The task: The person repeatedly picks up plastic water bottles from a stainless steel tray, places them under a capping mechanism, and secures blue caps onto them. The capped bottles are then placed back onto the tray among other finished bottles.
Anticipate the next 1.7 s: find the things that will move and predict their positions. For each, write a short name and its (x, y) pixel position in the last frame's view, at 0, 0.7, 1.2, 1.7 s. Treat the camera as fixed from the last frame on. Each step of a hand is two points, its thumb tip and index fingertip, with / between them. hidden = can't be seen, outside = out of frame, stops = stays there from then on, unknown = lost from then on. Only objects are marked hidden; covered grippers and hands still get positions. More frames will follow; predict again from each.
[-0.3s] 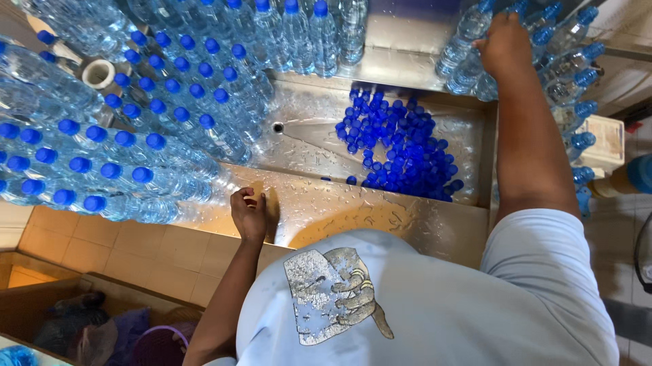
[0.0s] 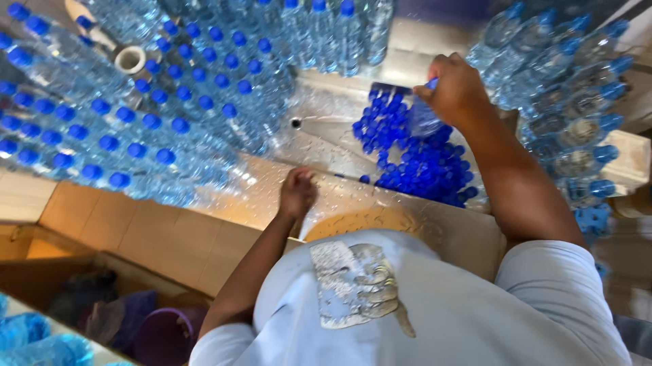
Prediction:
clear plastic water bottle: (426, 112) (297, 166) (275, 192) (250, 192)
left hand: (304, 173)/(306, 170) (260, 176)/(271, 178) (233, 189)/(243, 199) (207, 191)/(219, 202)
right hand: (414, 92)/(429, 84) (308, 137)/(316, 134) (301, 160)/(304, 159) (279, 164)/(289, 175)

